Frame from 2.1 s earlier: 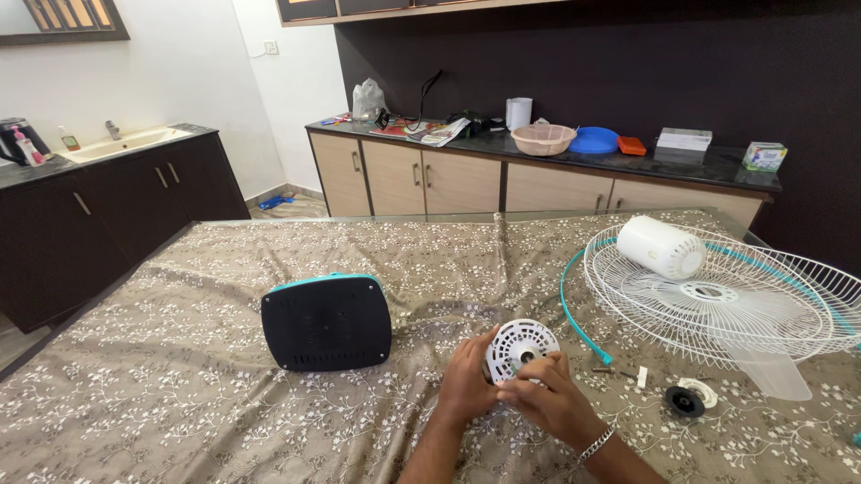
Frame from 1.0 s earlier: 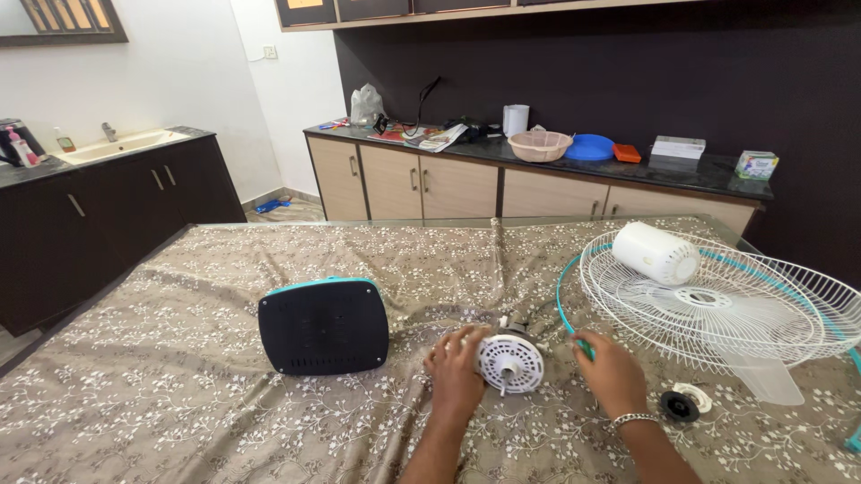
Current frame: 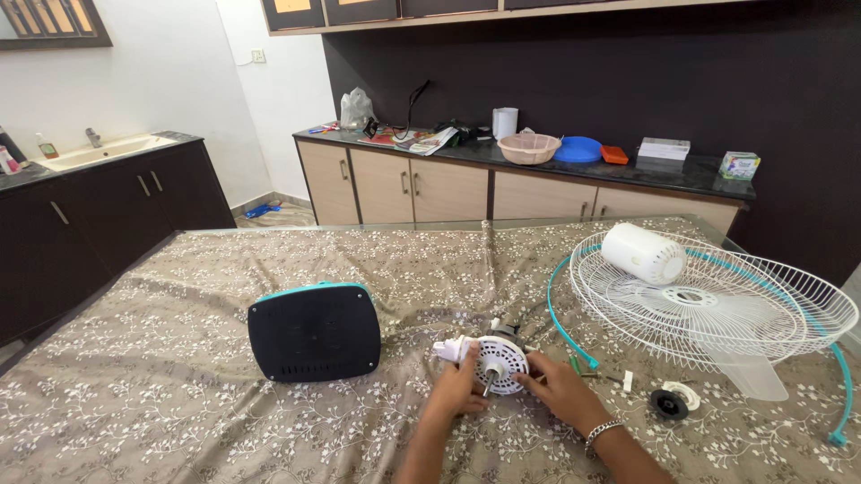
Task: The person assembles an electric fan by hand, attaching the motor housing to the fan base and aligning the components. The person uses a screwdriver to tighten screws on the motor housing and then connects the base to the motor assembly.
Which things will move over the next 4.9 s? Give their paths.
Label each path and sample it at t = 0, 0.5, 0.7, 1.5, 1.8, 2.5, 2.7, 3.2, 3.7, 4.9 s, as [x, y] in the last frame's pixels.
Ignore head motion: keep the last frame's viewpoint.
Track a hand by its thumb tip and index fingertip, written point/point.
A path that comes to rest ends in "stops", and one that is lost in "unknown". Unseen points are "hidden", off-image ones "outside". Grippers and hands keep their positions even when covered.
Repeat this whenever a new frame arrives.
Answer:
fan motor with white perforated front plate: [496, 360] [501, 359] [503, 356] [502, 341] [520, 363] [537, 380] [538, 379] [490, 351] [476, 359] [499, 365]
white cylindrical motor cover: [642, 254] [642, 254] [642, 254] [642, 254] [658, 281] [706, 314] [709, 310] [613, 309] [542, 345] [563, 333]
left hand: [473, 344]/[466, 365] [492, 332]/[478, 373] [503, 328]/[483, 356] [484, 326]/[507, 341] [502, 353]/[515, 364] [513, 369]/[528, 374] [511, 373]/[521, 374] [464, 348]/[486, 356] [462, 357]/[465, 355] [491, 372]/[467, 341]
right hand: [513, 377]/[523, 369] [514, 382]/[525, 363] [515, 378]/[528, 363] [589, 286]/[602, 274] [657, 297]/[700, 268] [690, 328]/[747, 303] [699, 325]/[754, 311] [642, 345]/[640, 277] [566, 388]/[564, 312] [594, 334]/[596, 318]

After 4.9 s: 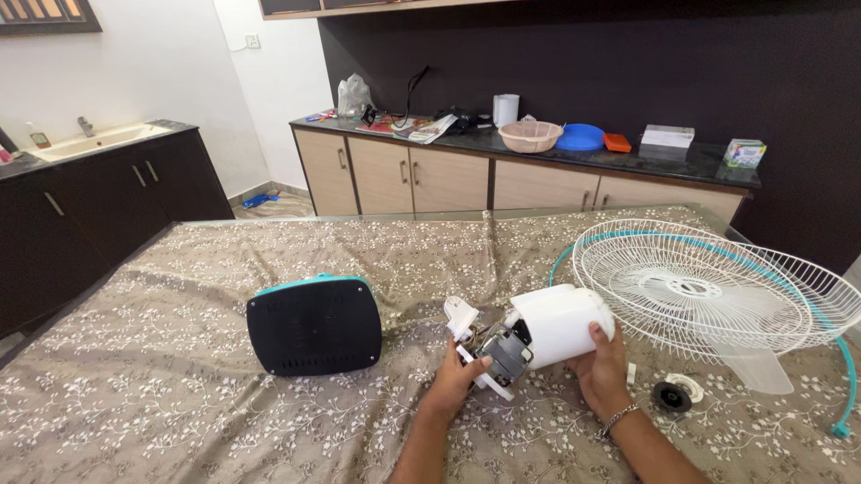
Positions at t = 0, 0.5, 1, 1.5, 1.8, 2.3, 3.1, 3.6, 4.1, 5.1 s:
fan motor with white perforated front plate: [496, 356] [488, 367] [491, 364] [489, 365] [493, 368] [489, 372] [492, 372] [514, 352] [524, 344] [509, 339]
white cylindrical motor cover: [561, 324] [533, 340] [523, 340] [520, 341] [524, 339] [519, 348] [522, 347] [541, 346] [511, 382] [508, 383]
left hand: [488, 363]/[464, 332] [490, 357]/[476, 330] [488, 345]/[473, 332] [482, 336]/[477, 335] [482, 335]/[493, 342] [484, 341]/[475, 337] [488, 331]/[492, 351] [477, 320]/[496, 337] [487, 383]/[485, 296] [492, 379]/[472, 317]
right hand: [592, 324]/[594, 308] [559, 335]/[573, 309] [565, 326]/[565, 309] [562, 325]/[555, 310] [565, 325]/[554, 310] [560, 336]/[553, 314] [540, 360]/[566, 309] [517, 389]/[549, 316] [514, 391]/[524, 355] [514, 393]/[535, 330]

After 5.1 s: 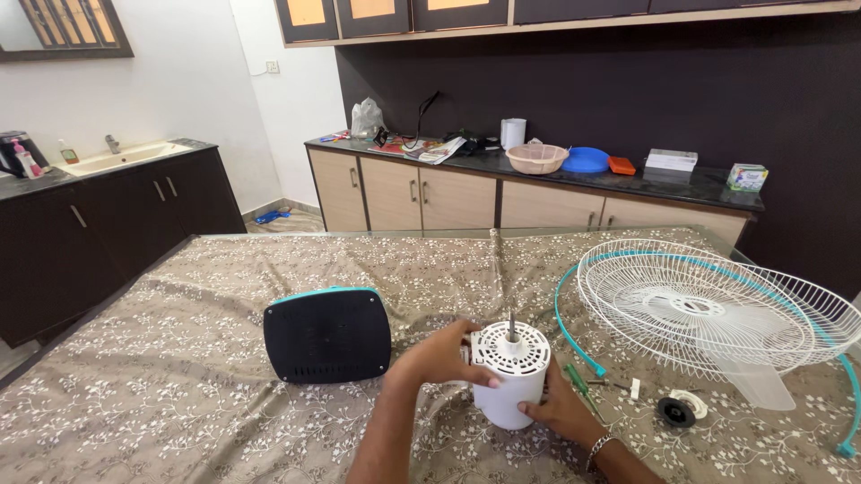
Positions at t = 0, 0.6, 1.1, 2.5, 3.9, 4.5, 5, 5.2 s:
white cylindrical motor cover: [510, 394] [509, 395] [504, 388] [504, 389] [501, 382] stops
left hand: [495, 389]/[475, 329] [523, 391]/[508, 317] [519, 382]/[495, 317] [503, 392]/[495, 312] [512, 376]/[499, 304] [524, 363]/[495, 306] stops
right hand: [516, 405]/[537, 343] [514, 409]/[533, 349] [503, 403]/[537, 333] [498, 411]/[524, 355] [506, 397]/[538, 343] [502, 401]/[535, 349] [500, 397]/[527, 357] [500, 399]/[529, 355]

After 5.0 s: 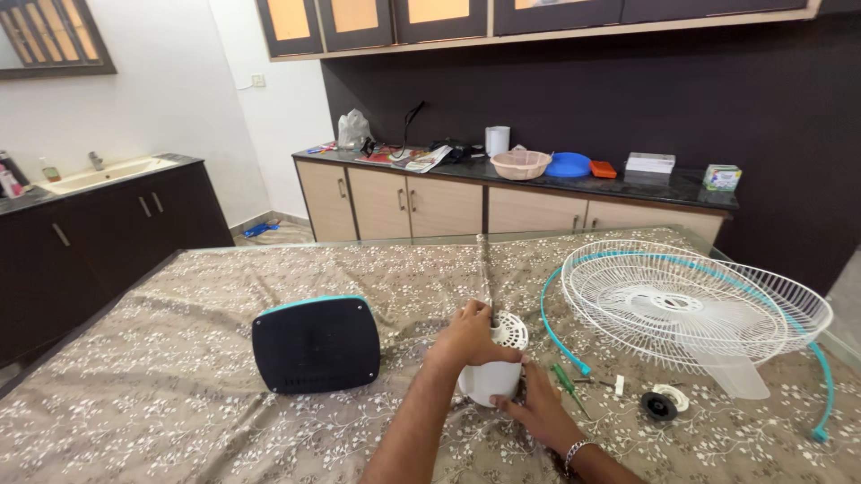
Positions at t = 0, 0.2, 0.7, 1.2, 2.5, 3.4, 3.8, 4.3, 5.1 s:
left hand: [522, 363]/[489, 313] [520, 361]/[486, 313] [513, 372]/[488, 315] [508, 355]/[483, 306] [480, 355]/[470, 315] [467, 353]/[472, 319] [464, 352]/[465, 321] [482, 361]/[483, 331] [482, 347]/[475, 318]
right hand: [494, 397]/[519, 358] [494, 399]/[521, 355] [501, 392]/[529, 329] [502, 391]/[525, 331] [499, 395]/[525, 347] [502, 392]/[530, 348] [501, 392]/[530, 347] [505, 374]/[526, 344] [500, 375]/[521, 346]

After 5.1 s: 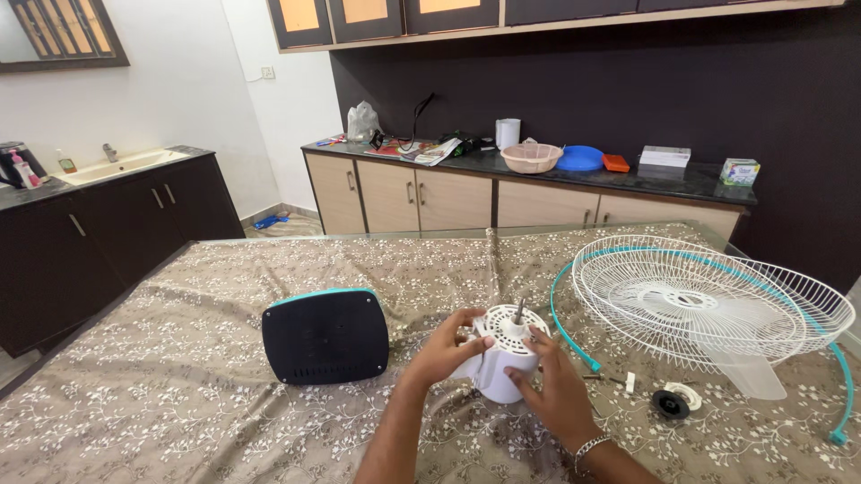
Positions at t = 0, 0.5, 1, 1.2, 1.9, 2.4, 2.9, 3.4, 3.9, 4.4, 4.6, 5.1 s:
fan motor with white perforated front plate: [514, 331] [505, 332] [508, 331] [511, 336] [508, 337] [515, 340] [522, 361] [518, 370] stops
white cylindrical motor cover: [504, 372] [501, 373] [498, 377] [502, 379] [502, 376] [498, 311] [508, 328] [504, 340] stops
teal fan base with black underside: [326, 336] [326, 336] [326, 336] [326, 336] [326, 336] [326, 336] [326, 336] [326, 336] [326, 336] [350, 333] [359, 340] [360, 358]
left hand: [490, 343]/[482, 314] [488, 348]/[477, 313] [518, 366]/[488, 300] [515, 372]/[495, 305] [504, 381]/[491, 300] [510, 375]/[521, 320] [513, 399]/[526, 349] [468, 354]/[442, 327] [380, 289]/[344, 271] [346, 336]/[327, 320] [328, 339]/[308, 313] [399, 350]/[404, 331]
right hand: [507, 371]/[529, 343] [499, 390]/[521, 339] [524, 375]/[550, 333] [538, 364]/[550, 338] [541, 361]/[548, 347] [533, 369]/[547, 335] [541, 357]/[544, 330] [542, 359]/[539, 337] [538, 363]/[528, 343] [530, 364]/[529, 342] [532, 365]/[529, 343] [526, 372]/[532, 343]

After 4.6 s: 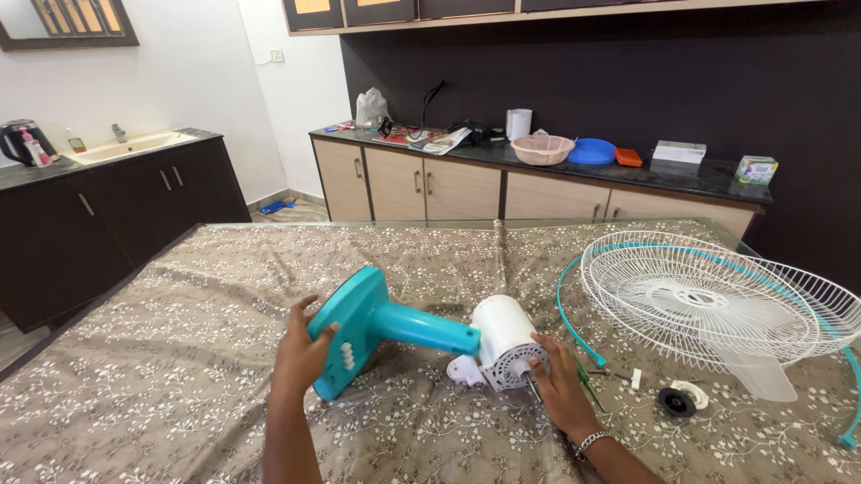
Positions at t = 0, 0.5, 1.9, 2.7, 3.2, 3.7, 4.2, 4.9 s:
fan motor with white perforated front plate: [519, 366] [517, 368] [515, 366] [519, 364] [519, 365] [517, 366] [527, 357] [516, 326]
teal fan base with black underside: [363, 328] [365, 345] [340, 332] [367, 322] [358, 330] [374, 334] stops
left hand: [333, 326]/[314, 299] [404, 339]/[409, 321] [405, 353]/[422, 321] [452, 337]/[438, 306] [409, 392]/[425, 352] [474, 399]/[472, 331] [518, 386]/[527, 326] [520, 369]/[494, 283]
right hand: [535, 359]/[533, 337] [529, 366]/[536, 338] [515, 385]/[509, 359] [518, 386]/[506, 364] [514, 386]/[507, 361] [515, 384]/[516, 351] [525, 380]/[542, 333] [527, 368]/[561, 324]

